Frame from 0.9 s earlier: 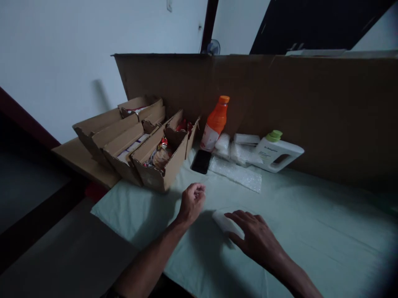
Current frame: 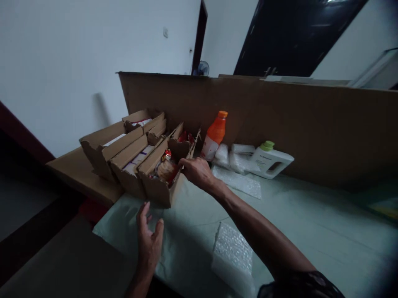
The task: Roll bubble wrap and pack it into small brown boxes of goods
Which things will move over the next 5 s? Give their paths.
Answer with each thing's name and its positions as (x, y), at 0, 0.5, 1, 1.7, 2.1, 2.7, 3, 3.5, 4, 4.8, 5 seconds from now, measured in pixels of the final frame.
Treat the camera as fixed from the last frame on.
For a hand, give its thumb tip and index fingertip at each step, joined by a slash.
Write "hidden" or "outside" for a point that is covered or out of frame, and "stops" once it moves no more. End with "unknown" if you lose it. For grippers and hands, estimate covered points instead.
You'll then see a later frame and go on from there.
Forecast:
bubble wrap strip: (233, 255) (233, 255) (233, 255) (233, 255) (233, 255) (269, 274) (278, 277) (292, 290) (292, 293) (280, 283) (273, 269)
small brown box with clear snack bag: (163, 174) (175, 203) (229, 190) (280, 197) (277, 192) stops
left hand: (159, 217)/(149, 203) (169, 233)/(157, 223) (214, 213)/(204, 198) (246, 198)/(239, 190) (216, 230)/(213, 216) outside (269, 291)/(274, 278) outside outside (258, 255)/(265, 247) (255, 251)/(260, 243)
right hand: (183, 170)/(178, 167) (248, 228)/(244, 215) (261, 215)/(260, 195) (315, 216)/(298, 204) (292, 246)/(284, 234) (279, 244)/(278, 243) (285, 252)/(281, 245) (285, 252)/(281, 233) (287, 254)/(277, 233) (283, 271)/(270, 254) outside

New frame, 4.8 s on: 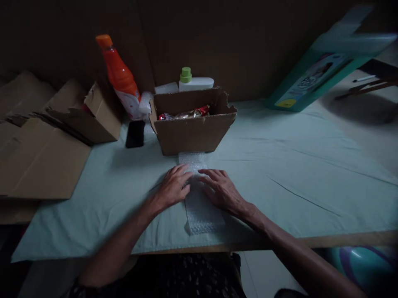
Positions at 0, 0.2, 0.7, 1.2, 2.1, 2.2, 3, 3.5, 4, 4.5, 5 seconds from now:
bubble wrap strip: (199, 197) (196, 189) (195, 190) (195, 197) (194, 191) (192, 189) (194, 196) (193, 198) (194, 200) (193, 198) (187, 211)
left hand: (187, 184)/(193, 175) (187, 181)/(192, 173) (186, 181)/(191, 172) (184, 186)/(191, 176) (180, 212)/(182, 194) (179, 210)/(182, 193) (181, 213)/(185, 202) (181, 222)/(188, 211) (179, 210)/(183, 199) (176, 212)/(176, 202) (186, 225)/(189, 214)
right hand: (204, 186)/(195, 178) (203, 225)/(198, 214) (198, 201)/(191, 189) (215, 242)/(205, 230) (216, 229)/(211, 223) (209, 229)/(203, 224) (212, 223)/(207, 217) (205, 217)/(198, 213) (206, 220)/(198, 211) (202, 213)/(194, 208) (199, 224)/(195, 217)

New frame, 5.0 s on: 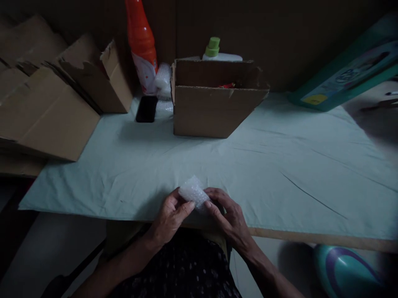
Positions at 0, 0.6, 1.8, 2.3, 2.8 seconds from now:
bubble wrap strip: (193, 191) (205, 198) hidden (232, 162) (229, 158)
small brown box with clear snack bag: (212, 99) (212, 99) (205, 154) (201, 150) (187, 150)
left hand: (194, 201)/(198, 192) (198, 208)/(203, 202) (164, 182)/(185, 180) (164, 183)/(182, 172) (167, 177)/(160, 160)
right hand: (208, 202)/(203, 196) (211, 199)/(210, 186) unknown

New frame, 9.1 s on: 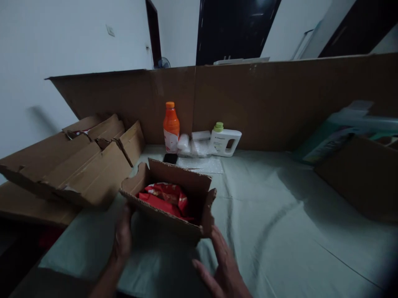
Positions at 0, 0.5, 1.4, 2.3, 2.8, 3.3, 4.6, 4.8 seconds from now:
small brown box with red packet: (171, 203) (205, 191) (210, 179) (207, 179) (203, 181) (215, 202) (210, 162) (212, 165)
bubble wrap strip: (201, 141) (201, 141) (201, 141) (261, 157) (267, 205) (267, 205) (267, 205) (263, 208)
left hand: (130, 205)/(137, 196) (167, 214)/(166, 200) (178, 205)/(174, 192) (177, 204)/(177, 195) (179, 205)/(174, 190) (175, 230)/(175, 222) (186, 189)/(181, 171) (185, 193)/(180, 175)
right hand: (198, 258)/(206, 225) (227, 219)/(230, 208) (248, 162)/(243, 161) (270, 161)/(275, 163) (281, 237)/(268, 229) unknown

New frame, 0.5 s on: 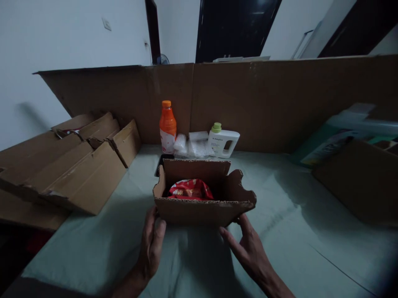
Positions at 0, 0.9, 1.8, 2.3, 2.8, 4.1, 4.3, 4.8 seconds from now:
small brown box with red packet: (199, 197) (206, 183) (202, 182) (198, 185) (210, 207) (206, 164) (208, 167) (208, 167)
bubble wrap strip: (198, 142) (198, 142) (259, 160) (264, 213) (264, 213) (264, 213) (259, 216) (256, 280)
left hand: (159, 220)/(159, 203) (172, 208)/(169, 194) (171, 207)/(171, 197) (173, 208)/(168, 193) (168, 235)/(169, 226) (182, 191)/(177, 173) (180, 196)/(175, 176) (202, 257)/(196, 229)
right hand: (221, 225)/(225, 213) (245, 165)/(240, 163) (268, 164)/(273, 166) (277, 246)/(263, 236) unknown

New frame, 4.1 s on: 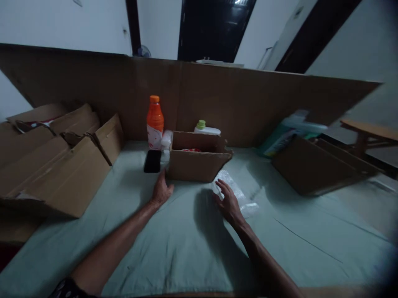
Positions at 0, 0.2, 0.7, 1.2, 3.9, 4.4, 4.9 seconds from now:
bubble wrap strip: (236, 195) (241, 197) (242, 240) (197, 252) (209, 276) (209, 280) outside
left hand: (172, 185)/(167, 167) (171, 189)/(166, 171) (196, 238)/(189, 216) (180, 219)/(185, 211) unknown
right hand: (214, 194)/(215, 181) (230, 215)/(225, 195) (225, 253)/(216, 247) (228, 287)/(215, 263) (214, 296)/outside (216, 295)/outside (212, 297)/outside

